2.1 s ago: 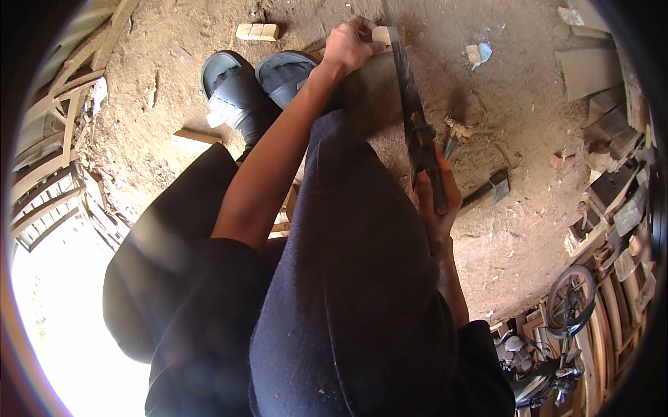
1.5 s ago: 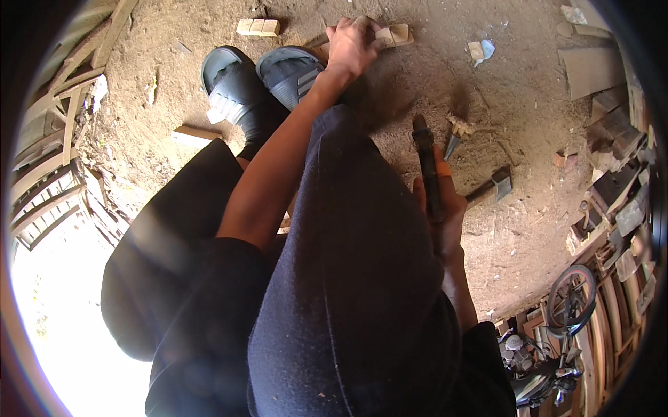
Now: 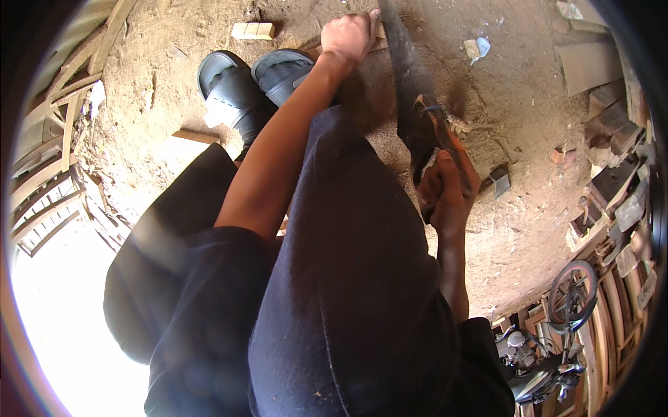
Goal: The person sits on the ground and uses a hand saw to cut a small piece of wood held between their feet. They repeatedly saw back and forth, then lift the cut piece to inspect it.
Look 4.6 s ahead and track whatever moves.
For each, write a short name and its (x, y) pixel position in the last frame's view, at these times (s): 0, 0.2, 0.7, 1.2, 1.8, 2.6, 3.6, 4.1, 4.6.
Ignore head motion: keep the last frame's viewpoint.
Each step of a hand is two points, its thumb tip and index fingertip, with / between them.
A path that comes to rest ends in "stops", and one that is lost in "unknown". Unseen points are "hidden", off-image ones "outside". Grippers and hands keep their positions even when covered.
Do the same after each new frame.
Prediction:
hand saw with wooden handle: (415, 99) (410, 94) (409, 106) (406, 100) (400, 93) (391, 98) (491, 117) hidden (422, 178)
small piece of wood: (374, 21) (369, 24) (368, 26) (367, 27) (365, 28) (348, 19) (350, 15) (343, 21) (336, 28)
left hand: (379, 18)/(364, 28) (369, 16)/(354, 29) (365, 19)/(353, 34) (363, 22)/(352, 36) (364, 24)/(352, 38) (355, 24)/(343, 24) (362, 26)/(352, 19) outside (363, 48)/(356, 31)
right hand: (444, 154)/(442, 128) (427, 155)/(434, 127) (425, 166)/(432, 140) (418, 163)/(427, 136) (403, 147)/(416, 119) (392, 150)/(407, 122) (484, 190)/(490, 170) (566, 401)/(566, 381) (432, 257)/(449, 218)

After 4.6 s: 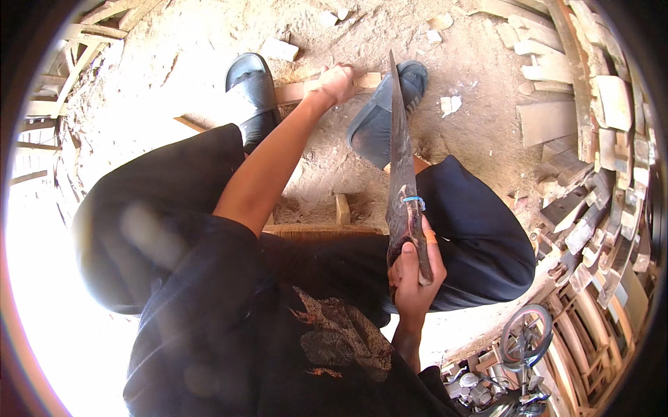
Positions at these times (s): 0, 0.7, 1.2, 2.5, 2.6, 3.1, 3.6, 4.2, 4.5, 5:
hand saw with wooden handle: (403, 182) (392, 177) (380, 177) (377, 174) (381, 177) (380, 156) (377, 134) (376, 111) (377, 114) (373, 128)
small piece of wood: (344, 68) (349, 65) (359, 65) stops
left hand: (361, 89)/(359, 74) (357, 69)/(354, 70) (358, 60)/(347, 69) (350, 73)/(343, 70) (349, 71)/(342, 70) (352, 65)/(346, 72) stops
right hand: (409, 246)/(421, 219) (390, 238)/(402, 214) (382, 244)/(398, 217) (378, 243)/(395, 216) (380, 243)/(397, 216) (382, 218)/(398, 192) (375, 193)/(387, 171) (372, 163)/(383, 144) (370, 165)/(381, 147) (364, 169)/(381, 149)

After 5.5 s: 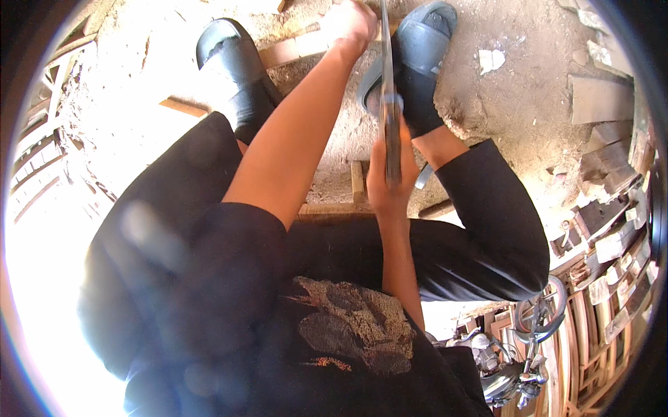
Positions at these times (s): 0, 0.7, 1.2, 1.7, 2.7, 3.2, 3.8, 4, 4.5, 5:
hand saw with wooden handle: (388, 81) (389, 73) (387, 113) (377, 109) (384, 91) (377, 121) (374, 120) (383, 82) (377, 118) (384, 69)
left hand: (363, 6)/(355, 19) (364, 4)/(355, 16) outside/(354, 12) (377, 4)/(363, 9) (371, 6)/(359, 13) stops
right hand: (381, 143)/(400, 116) (381, 144)/(401, 117) (374, 164)/(396, 139) (363, 177)/(384, 150) (364, 161)/(383, 136) (364, 177)/(386, 151) (363, 173)/(385, 145) (365, 154)/(383, 129) (366, 169)/(384, 143) (365, 135)/(385, 111)

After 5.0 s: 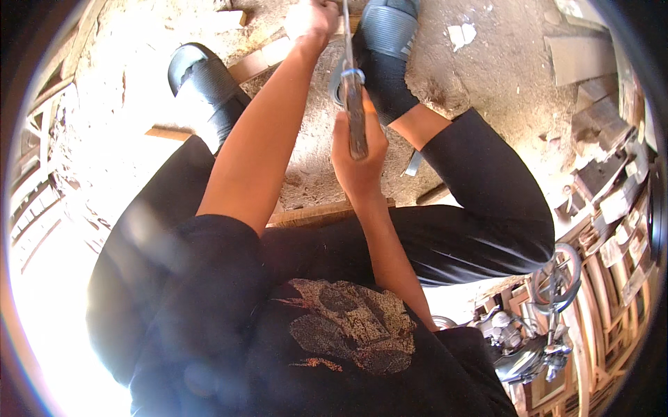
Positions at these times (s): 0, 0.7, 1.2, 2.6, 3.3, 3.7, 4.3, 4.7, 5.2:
hand saw with wooden handle: (350, 63) (344, 58) (352, 100) (359, 163) (363, 150) (360, 122) (360, 126) (358, 104) (356, 116)
right hand: (342, 132)/(359, 104) (338, 125)/(355, 97) (347, 153)/(365, 124) (354, 231)/(369, 200) (359, 222)/(379, 191) (360, 201)/(374, 172) (357, 191)/(374, 160) (359, 177)/(374, 146) (357, 195)/(374, 163)

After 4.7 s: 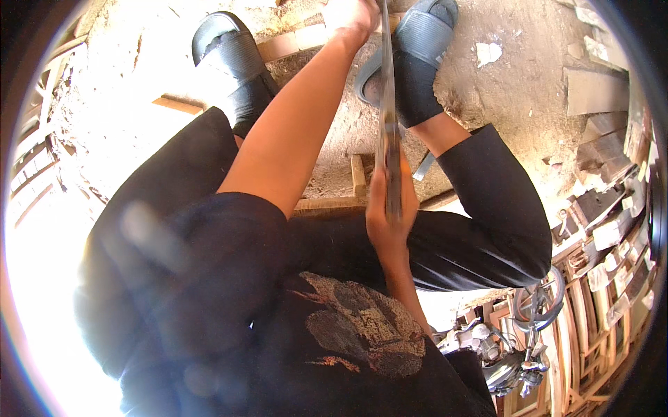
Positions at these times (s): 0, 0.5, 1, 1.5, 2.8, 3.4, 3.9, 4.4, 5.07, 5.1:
hand saw with wooden handle: (389, 104) (385, 116) (389, 137) (391, 106) (406, 80) (402, 79) (395, 83) (395, 82) (392, 134) (393, 141)
small piece of wood: (374, 1) (374, 2) outside hidden (356, 3) (355, 9) (363, 22) stops
left hand: outside/(355, 5) outside/(356, 6) outside/(355, 6) outside/(353, 6) (377, 6)/(359, 4) (371, 31)/(367, 12) (372, 35)/(368, 19) (370, 36)/(367, 18) (375, 32)/(366, 28) (376, 31)/(366, 27)
right hand: (380, 176)/(399, 148) (374, 193)/(396, 164) (378, 204)/(395, 178) (377, 183)/(392, 157) (395, 141)/(403, 120) (394, 139)/(406, 116) (390, 144)/(402, 120) (383, 139)/(402, 115) (389, 198)/(399, 173) (389, 199)/(399, 173)

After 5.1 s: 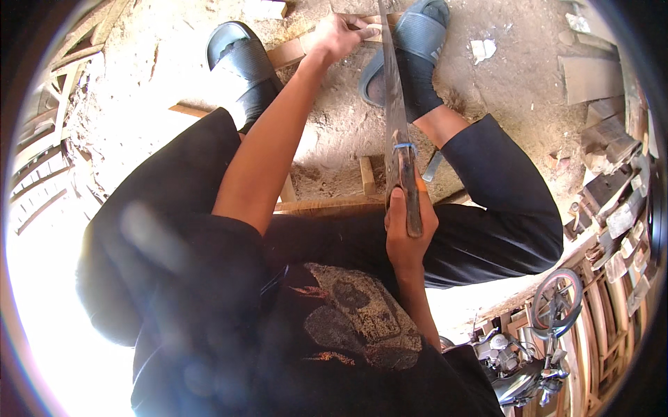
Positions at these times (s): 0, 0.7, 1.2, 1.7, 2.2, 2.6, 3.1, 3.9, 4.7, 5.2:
hand saw with wooden handle: (397, 125) (401, 161) (407, 155) (413, 179) (395, 165) (414, 181) (403, 149) (420, 176) (418, 167) (415, 164)
small piece of wood: (366, 22) (363, 17) (362, 18) (364, 19) (353, 15) (362, 17) (356, 16) (364, 13) (363, 15) (357, 10)
left hand: (376, 31)/(366, 29) (375, 24)/(364, 26) (374, 20)/(363, 23) (374, 19)/(361, 23) (372, 17)/(357, 19) (371, 18)/(358, 21) (364, 14)/(354, 19) (367, 15)/(359, 17) (373, 21)/(368, 13) (369, 23)/(362, 13)
right hand: (397, 181)/(406, 157) (401, 232)/(413, 206) (410, 236)/(422, 207) (412, 255)/(426, 224) (397, 239)/(415, 205) (407, 246)/(425, 213) (402, 229)/(418, 196) (423, 254)/(432, 222) (417, 243)/(435, 208) (409, 238)/(430, 203)

